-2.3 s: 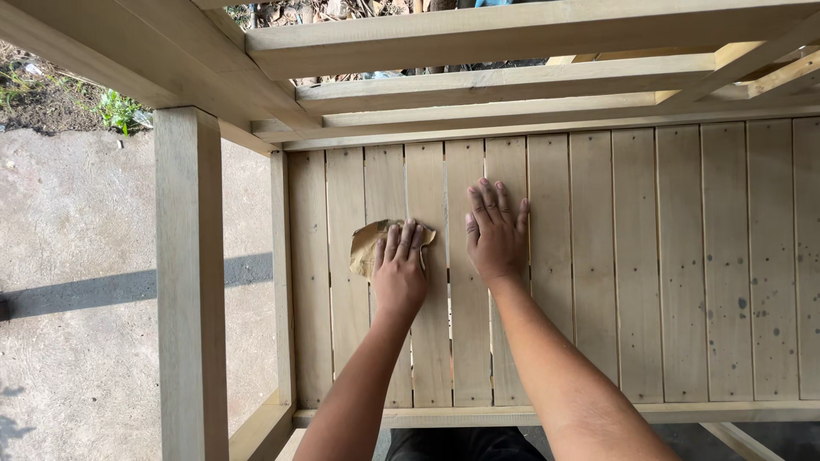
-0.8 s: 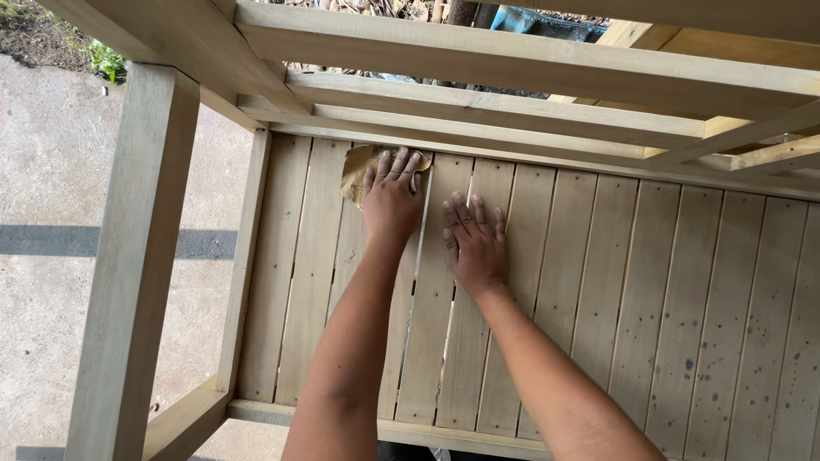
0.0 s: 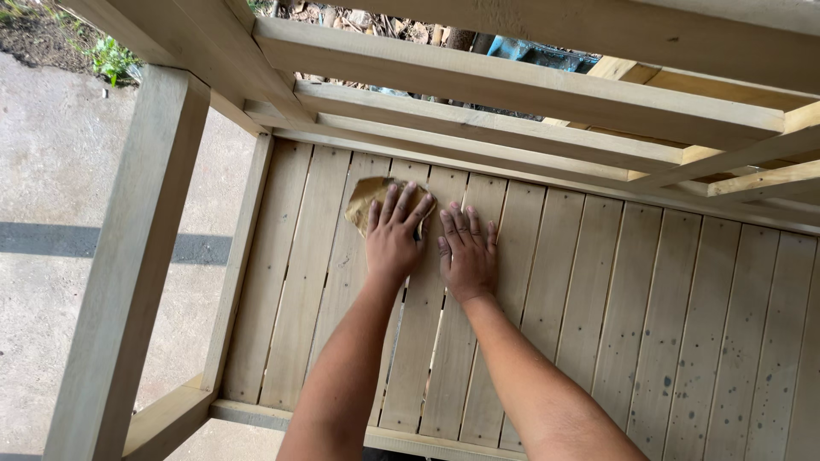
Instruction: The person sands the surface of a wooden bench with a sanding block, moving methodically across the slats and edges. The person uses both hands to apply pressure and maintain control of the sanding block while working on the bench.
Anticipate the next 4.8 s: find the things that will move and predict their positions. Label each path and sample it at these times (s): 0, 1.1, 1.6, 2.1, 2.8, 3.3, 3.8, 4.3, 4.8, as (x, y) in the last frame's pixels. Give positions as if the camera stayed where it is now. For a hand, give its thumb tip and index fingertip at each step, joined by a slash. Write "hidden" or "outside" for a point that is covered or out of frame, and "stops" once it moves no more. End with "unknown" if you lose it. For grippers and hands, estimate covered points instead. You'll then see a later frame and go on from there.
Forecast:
folded tan and black sandpaper: (383, 205) (379, 219) (368, 226) (404, 219) (404, 321) (396, 317) (373, 329) (353, 330) (347, 327)
left hand: (424, 222)/(429, 189) (421, 242)/(426, 205) (424, 243)/(415, 212) (447, 233)/(447, 202) (454, 332)/(456, 303) (455, 332)/(450, 298) (434, 350)/(435, 318) (407, 348)/(408, 314) (398, 330)/(387, 300)
right hand: (441, 238)/(444, 209) (448, 235)/(451, 206) (449, 229)/(451, 200) (472, 271)/(473, 243) (473, 268)/(473, 239) (475, 261)/(474, 232) (463, 275)/(474, 244) (431, 301)/(454, 272) (433, 297)/(455, 269)

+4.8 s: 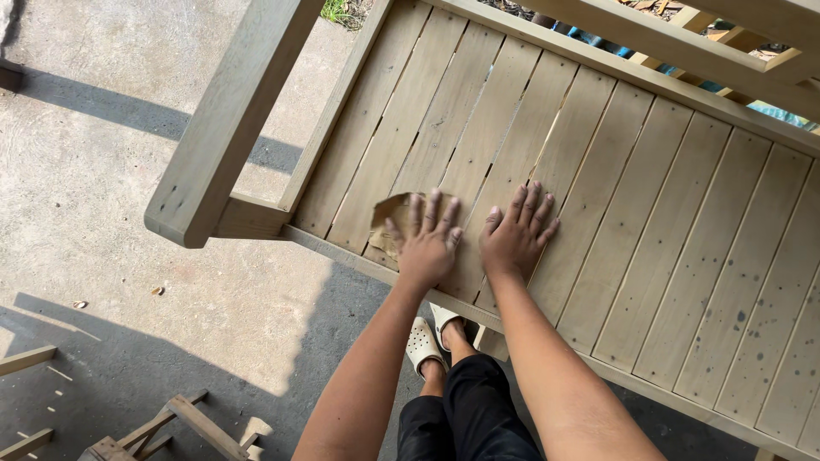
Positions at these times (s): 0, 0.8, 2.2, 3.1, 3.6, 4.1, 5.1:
folded tan and black sandpaper: (405, 219) (399, 242) (386, 229) (428, 134) (431, 146) (416, 177) (425, 230)
left hand: (455, 232)/(450, 203) (447, 219)/(420, 197) (439, 216)/(423, 191) (454, 146)/(459, 124) (451, 165)/(458, 145) (435, 196)/(445, 174) (447, 230)/(458, 210)
right hand: (496, 210)/(526, 186) (495, 213)/(526, 187) (469, 218)/(502, 185) (479, 226)/(511, 193) (477, 171)/(494, 143) (479, 179)/(495, 146) (502, 170)/(501, 148)

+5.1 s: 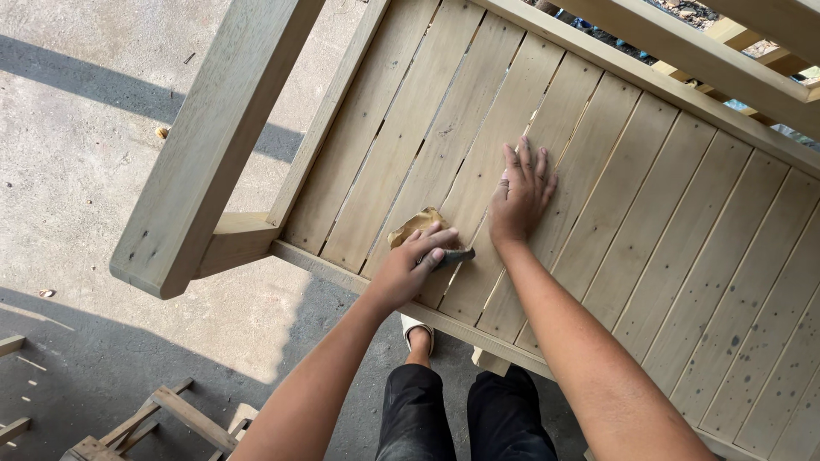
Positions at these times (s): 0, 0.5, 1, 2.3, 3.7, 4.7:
folded tan and black sandpaper: (424, 236) (436, 226) (430, 166) (463, 137) (399, 156) (416, 37)
left hand: (448, 237)/(460, 214) (459, 233)/(469, 214) (453, 188)/(458, 168) (488, 154)/(495, 141) (434, 179)/(433, 142) (450, 58)/(448, 23)
right hand: (507, 170)/(507, 146) (482, 170)/(503, 133) (484, 164)/(489, 128) (520, 169)/(546, 135) (513, 174)/(537, 138) (492, 108)/(518, 72)

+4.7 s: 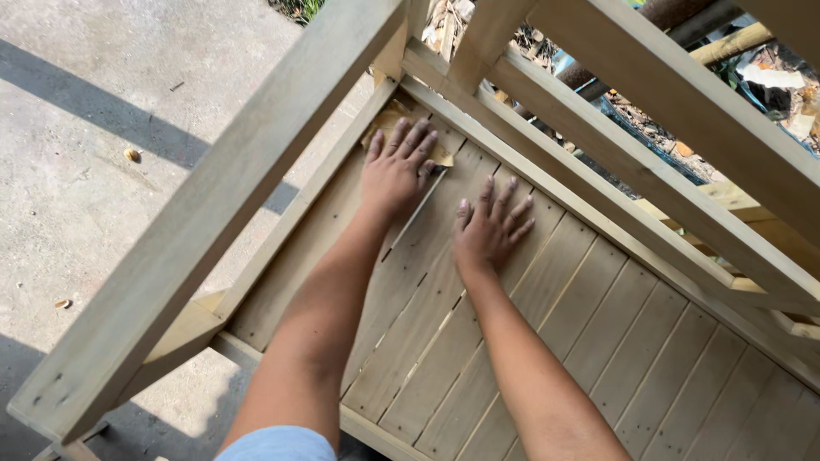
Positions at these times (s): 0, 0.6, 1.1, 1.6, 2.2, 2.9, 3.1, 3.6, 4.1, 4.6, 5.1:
folded tan and black sandpaper: (404, 136) (411, 162) (395, 184) (398, 189) (408, 144) (377, 181) (399, 142) (409, 132) (412, 133) (410, 131) (297, 266)
left hand: (432, 160)/(435, 128) (440, 193)/(448, 162) (426, 201)/(436, 170) (431, 206)/(443, 180) (429, 179)/(440, 155) (410, 187)/(417, 163) (420, 165)/(427, 145) (426, 152)/(432, 132) (433, 146)/(436, 124) (438, 130)/(440, 106) (334, 264)/(315, 234)
right hand: (467, 205)/(495, 178) (468, 209)/(494, 184) (464, 209)/(492, 183) (463, 210)/(490, 184) (465, 205)/(493, 179) (466, 202)/(492, 177) (468, 203)/(494, 178) (472, 206)/(498, 180) (474, 206)/(499, 181) (474, 204)/(500, 178) (418, 232)/(446, 197)

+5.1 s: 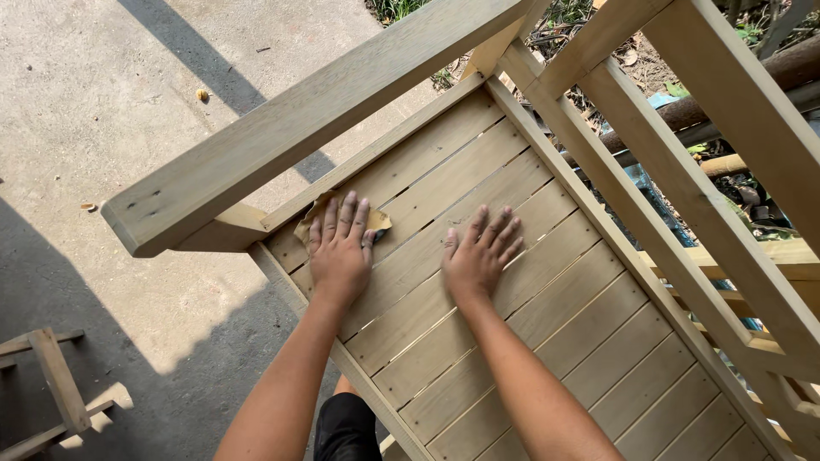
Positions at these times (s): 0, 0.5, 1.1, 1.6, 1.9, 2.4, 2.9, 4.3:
folded tan and black sandpaper: (340, 220) (347, 219) (369, 206) (353, 230) (342, 206) (367, 253) (350, 311) (335, 271)
left hand: (373, 230)/(365, 197) (385, 222)/(372, 191) (391, 201)/(387, 178) (397, 243)/(367, 212) (386, 212)/(360, 183) (369, 275)/(369, 251) (362, 326)/(360, 309) (341, 295)/(344, 284)
right hand: (456, 229)/(491, 203) (448, 233)/(479, 204) (448, 231)/(480, 201) (446, 225)/(478, 196) (446, 225)/(477, 195) (425, 288)/(448, 251) (423, 317)/(446, 285) (427, 305)/(456, 274)

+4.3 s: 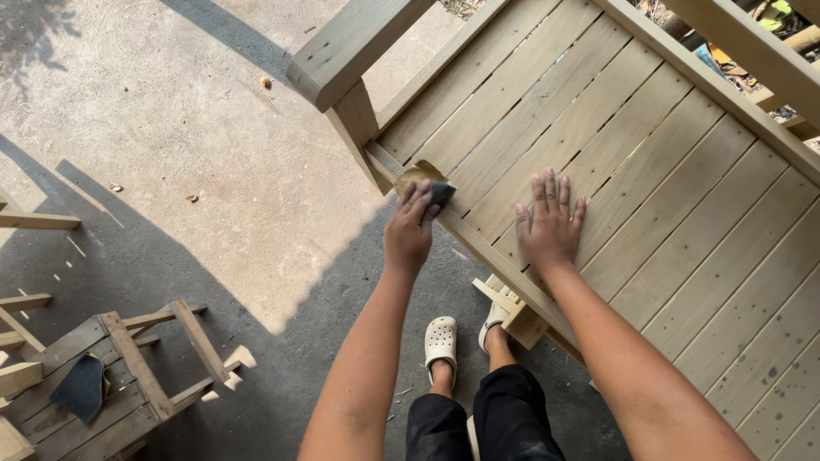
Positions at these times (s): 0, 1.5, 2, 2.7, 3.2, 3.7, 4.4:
folded tan and black sandpaper: (424, 186) (391, 157) (401, 169) (466, 239) (419, 197) (404, 176) (417, 194)
left hand: (434, 205)/(433, 198) (407, 175)/(408, 170) (412, 189)/(412, 183) (464, 256)/(460, 242) (435, 199)/(423, 181) (420, 180)/(412, 175) (431, 194)/(421, 174)
right hand: (514, 205)/(538, 172) (476, 220)/(487, 177) (474, 218)/(485, 178) (496, 205)/(495, 172) (469, 212)/(461, 186) stops

